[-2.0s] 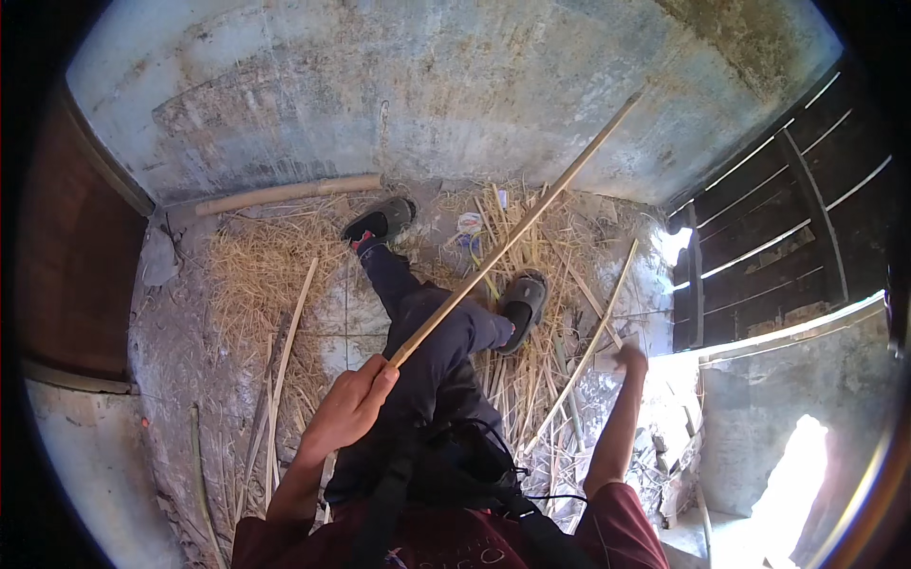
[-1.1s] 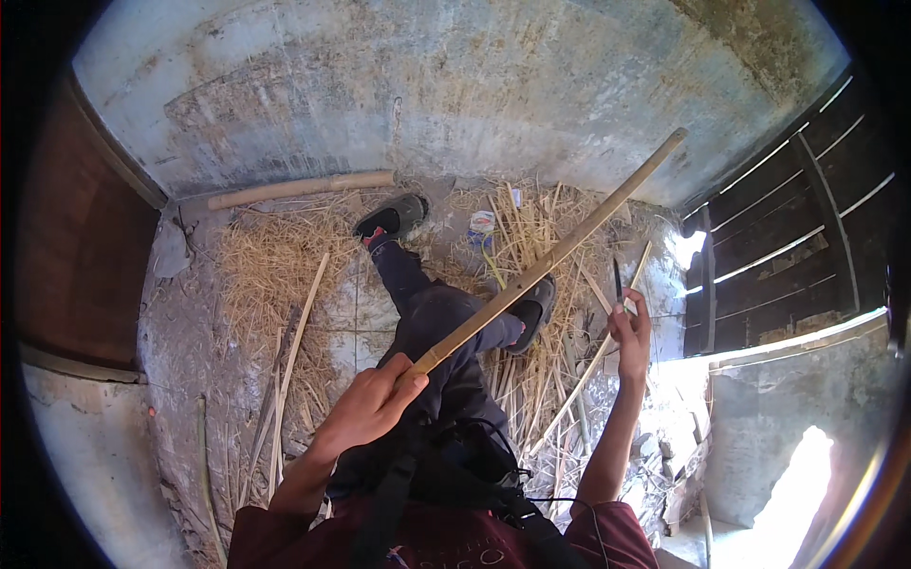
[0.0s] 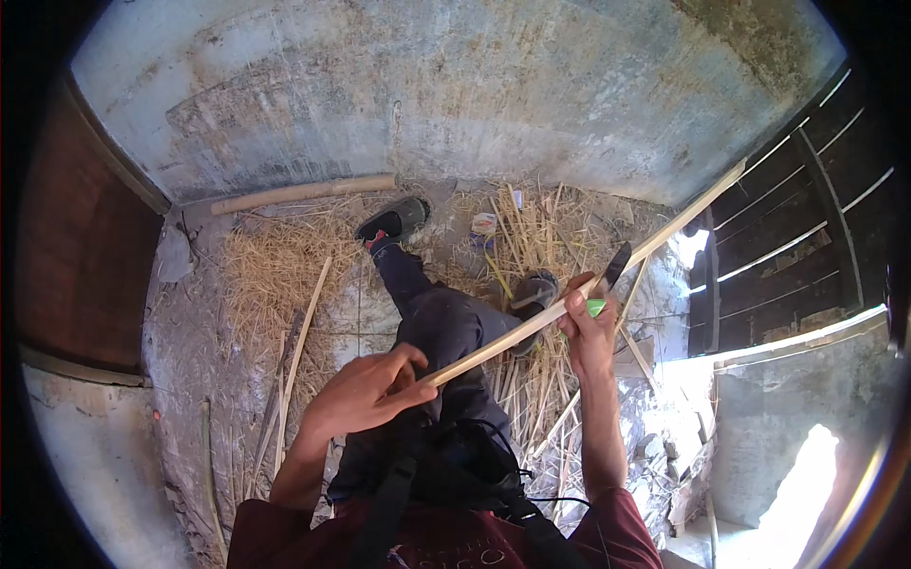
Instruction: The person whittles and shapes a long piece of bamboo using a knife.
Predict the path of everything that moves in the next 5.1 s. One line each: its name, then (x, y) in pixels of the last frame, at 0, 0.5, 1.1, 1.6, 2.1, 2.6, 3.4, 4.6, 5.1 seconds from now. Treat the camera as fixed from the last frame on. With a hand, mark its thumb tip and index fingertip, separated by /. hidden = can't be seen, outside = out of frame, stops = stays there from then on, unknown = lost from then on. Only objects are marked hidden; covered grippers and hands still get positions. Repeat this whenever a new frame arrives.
long flat bamboo strip: (518, 334) (523, 327) (522, 304) (529, 315) (532, 319) (529, 315) (511, 312) (522, 310) (527, 314)
green-handled knife: (608, 282) (584, 296) (512, 339) (502, 343) (499, 343) (501, 338) (533, 311) (516, 325) (520, 319)
left hand: (433, 387)/(416, 372) (483, 351)/(473, 371) (483, 352)/(474, 356) (492, 358)/(476, 371) (493, 361)/(488, 370) (491, 360)/(484, 360) (470, 356)/(454, 364) (478, 363)/(450, 370) (474, 366)/(451, 375)
right hand: (571, 293)/(567, 288) (548, 313)/(558, 301) (512, 358)/(532, 342) (501, 361)/(520, 348) (500, 361)/(518, 356) (507, 350)/(529, 357) (540, 322)/(562, 335) (518, 340)/(545, 343) (526, 332)/(552, 338)

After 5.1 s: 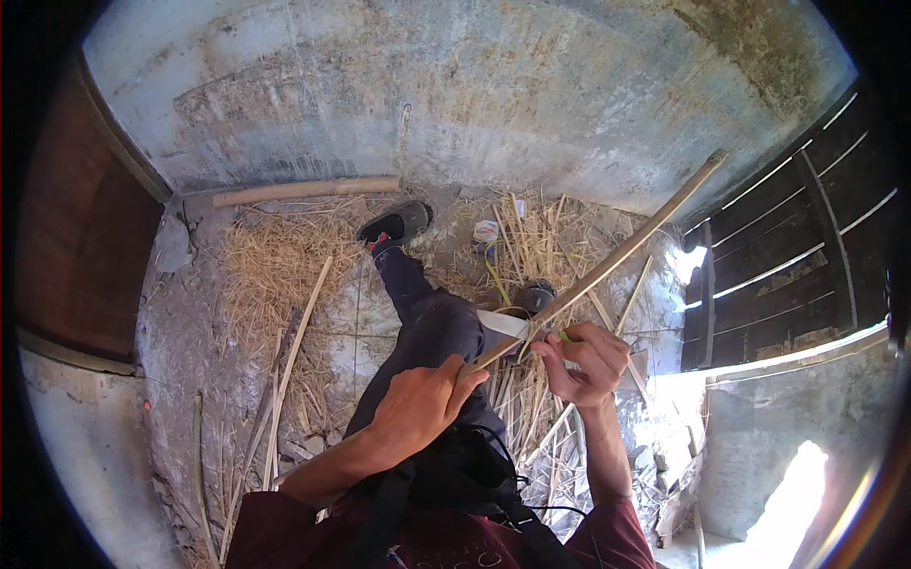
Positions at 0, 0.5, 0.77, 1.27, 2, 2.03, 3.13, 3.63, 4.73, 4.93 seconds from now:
long flat bamboo strip: (532, 324) (505, 340) (501, 336) (500, 348) (496, 353) (496, 354) (486, 347) (481, 333) (413, 284) (408, 280)
green-handled knife: (527, 330) (616, 274) (614, 276) (638, 257) (671, 239) (675, 239) (639, 234) (630, 225) hidden hidden
left hand: (479, 374)/(454, 381) (453, 387)/(430, 395) (449, 388)/(424, 391) (448, 397)/(421, 402) (441, 402)/(417, 409) (442, 402)/(417, 409) (441, 396)/(411, 399) (442, 375)/(417, 379) (358, 351)/(347, 377) (360, 344)/(359, 368)
right hand: (531, 343)/(556, 349) (621, 288)/(630, 299) (614, 287)/(624, 297) (640, 265)/(650, 278) (676, 247)/(679, 263) (680, 246)/(682, 263) (646, 255)/(648, 240) (633, 243)/(637, 242) (648, 365)/(644, 374) (632, 367)/(624, 371)

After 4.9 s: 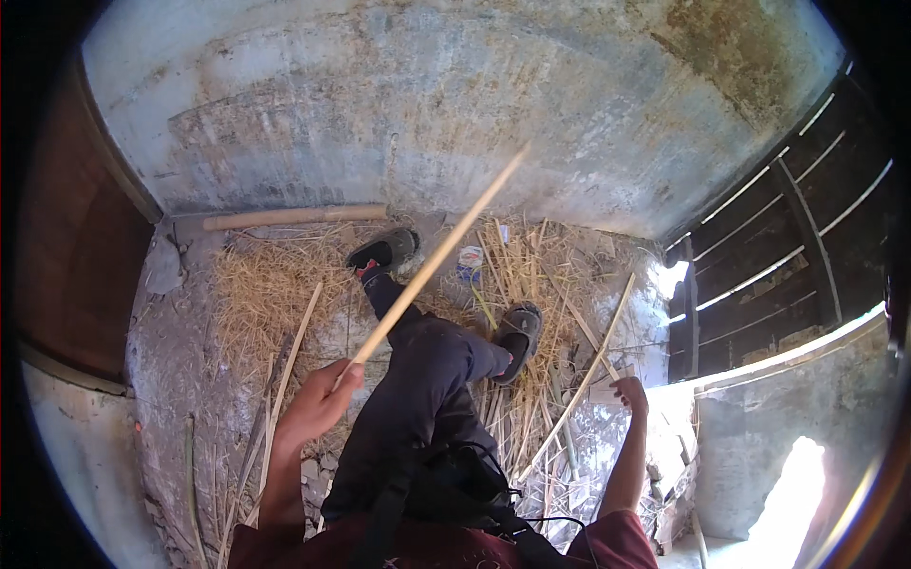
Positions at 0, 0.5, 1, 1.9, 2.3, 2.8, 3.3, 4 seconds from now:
long flat bamboo strip: (401, 304) (471, 342) (419, 314) (428, 320) (458, 324) (472, 328) (482, 338) (484, 339)
green-handled knife: hidden (603, 307) (572, 361) (566, 337) (598, 307) (559, 328) (470, 360) (474, 359)
left hand: (357, 366)/(356, 389) (418, 385)/(409, 407) (366, 373)/(361, 399) (376, 377)/(367, 401) (403, 375)/(395, 400) (425, 379)/(427, 392) (438, 375)/(443, 386) (445, 374)/(441, 393)
right hand: (618, 382)/(611, 386) (582, 299)/(562, 283) (556, 373)/(565, 366) (564, 347)/(570, 331) (603, 315)/(602, 299) (552, 342)/(569, 322) (479, 381)/(486, 363) (488, 379)/(493, 369)

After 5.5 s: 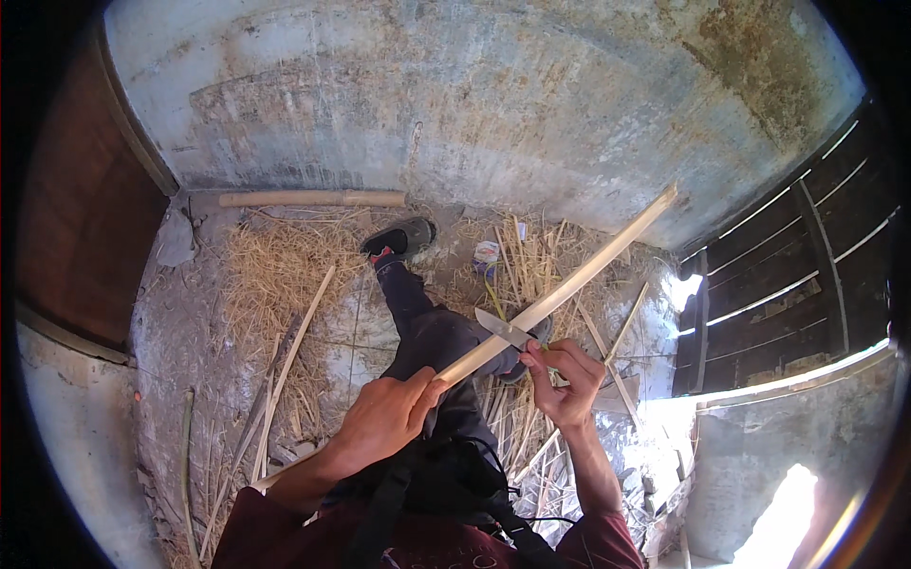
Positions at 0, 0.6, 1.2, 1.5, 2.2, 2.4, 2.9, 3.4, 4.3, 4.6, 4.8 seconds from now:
long flat bamboo strip: (487, 350) (472, 367) (474, 347) (481, 359) (503, 350) (506, 345) (523, 346) (523, 347) (493, 365) stops
green-handled knife: (520, 339) (610, 283) (581, 303) (566, 300) (553, 344) (539, 343) (511, 358) (512, 356) (509, 358) (512, 355) (521, 350)
left hand: (439, 385)/(426, 393) (422, 402)/(410, 406) (423, 385)/(412, 408) (436, 401)/(420, 409) (484, 363)/(477, 374) (483, 363)/(475, 374) (496, 369)/(486, 373) (499, 369)/(480, 374) (482, 378)/(464, 386) stops
right hand: (527, 355)/(532, 350) (606, 303)/(608, 308) (569, 319)/(573, 297) (548, 311)/(538, 312) (544, 348)/(568, 322) (537, 364)/(559, 352) (508, 376)/(524, 370) (516, 371)/(532, 376) (515, 370)/(529, 374) (519, 368)/(533, 372) (521, 362)/(536, 367)

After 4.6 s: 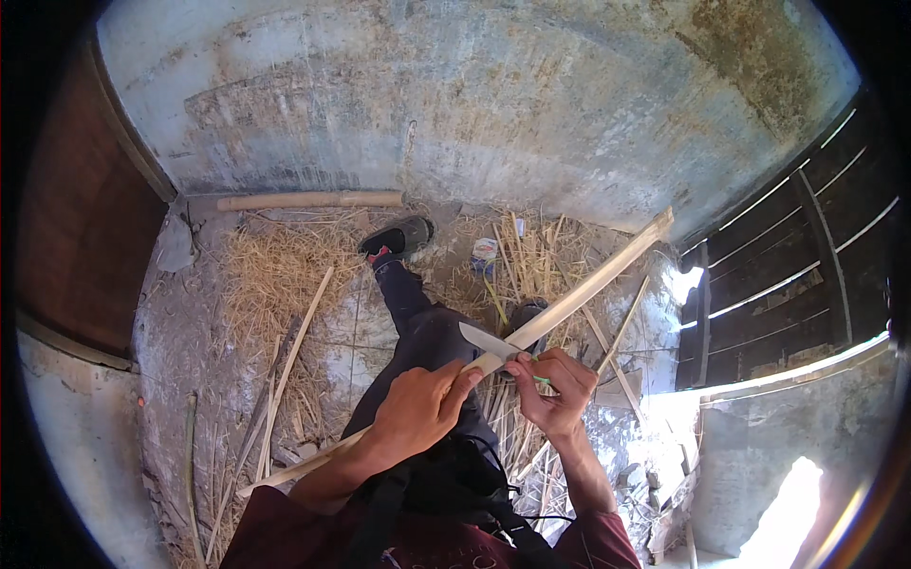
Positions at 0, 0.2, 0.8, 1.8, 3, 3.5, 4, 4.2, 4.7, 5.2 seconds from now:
long flat bamboo strip: (488, 363) (487, 360) (479, 354) (464, 359) (473, 354) (441, 360) (435, 370) (440, 369) (456, 392) (435, 338)
green-handled knife: (507, 351) (516, 346) (523, 332) (535, 326) (550, 290) (607, 301) (597, 346) (607, 331) (619, 332) (631, 335)
left hand: (476, 376)/(461, 384) (474, 375)/(459, 383) (462, 371)/(445, 382) (449, 378)/(435, 377) (466, 366)/(449, 370) (428, 376)/(416, 380) (409, 383)/(399, 413) (412, 386)/(401, 414) (425, 408)/(416, 428) (383, 381)/(379, 378)
right hand: (514, 365)/(529, 368) (517, 359)/(532, 364) (526, 344)/(539, 348) (536, 343)/(535, 328) (553, 304)/(555, 298) (602, 298)/(600, 306) (581, 358)/(573, 352) (589, 331)/(579, 318) (599, 326)/(580, 312) (606, 350)/(604, 333)

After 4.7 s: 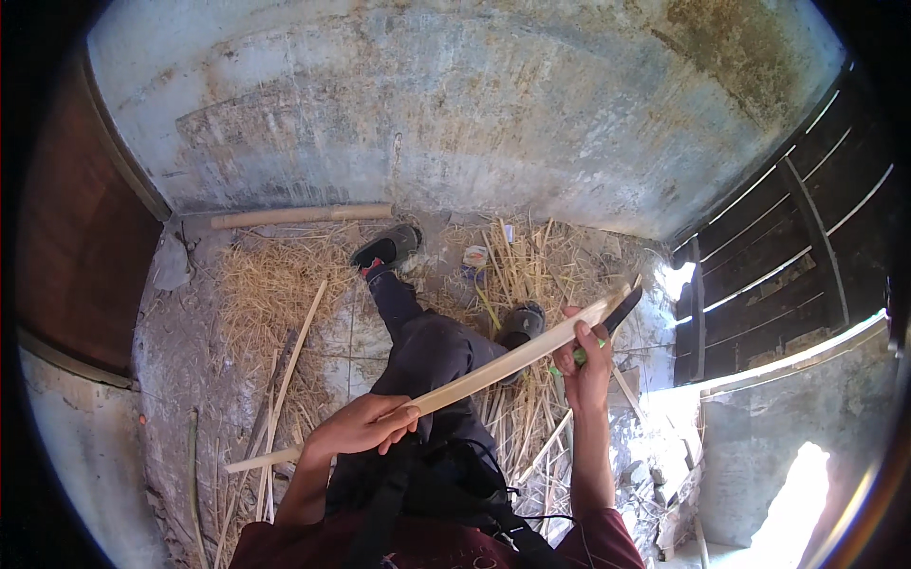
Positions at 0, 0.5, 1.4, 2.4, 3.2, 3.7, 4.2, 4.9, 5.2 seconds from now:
long flat bamboo strip: (447, 394) (423, 342) (288, 256) (219, 284) (201, 324) (346, 202) (207, 318) (239, 268) (204, 295)
green-handled knife: (605, 327) (620, 331) (520, 474) (521, 478) (522, 477) (523, 475) (523, 476) (525, 473) hidden
left hand: (417, 410)/(410, 431) (375, 385)/(371, 383) (328, 289)/(330, 271) (271, 268)/(268, 268) (120, 316)/(142, 311) (325, 278)/(327, 268) (196, 295)/(185, 285) (286, 272)/(289, 280) (223, 281)/(228, 294)
right hand: (584, 323)/(566, 310) (596, 348)/(594, 332) (509, 472)/(517, 468) (507, 478)/(518, 472) (506, 479)/(517, 472) (509, 475)/(517, 470) (507, 475)/(516, 470) (511, 472)/(520, 470) (535, 446)/(530, 453)

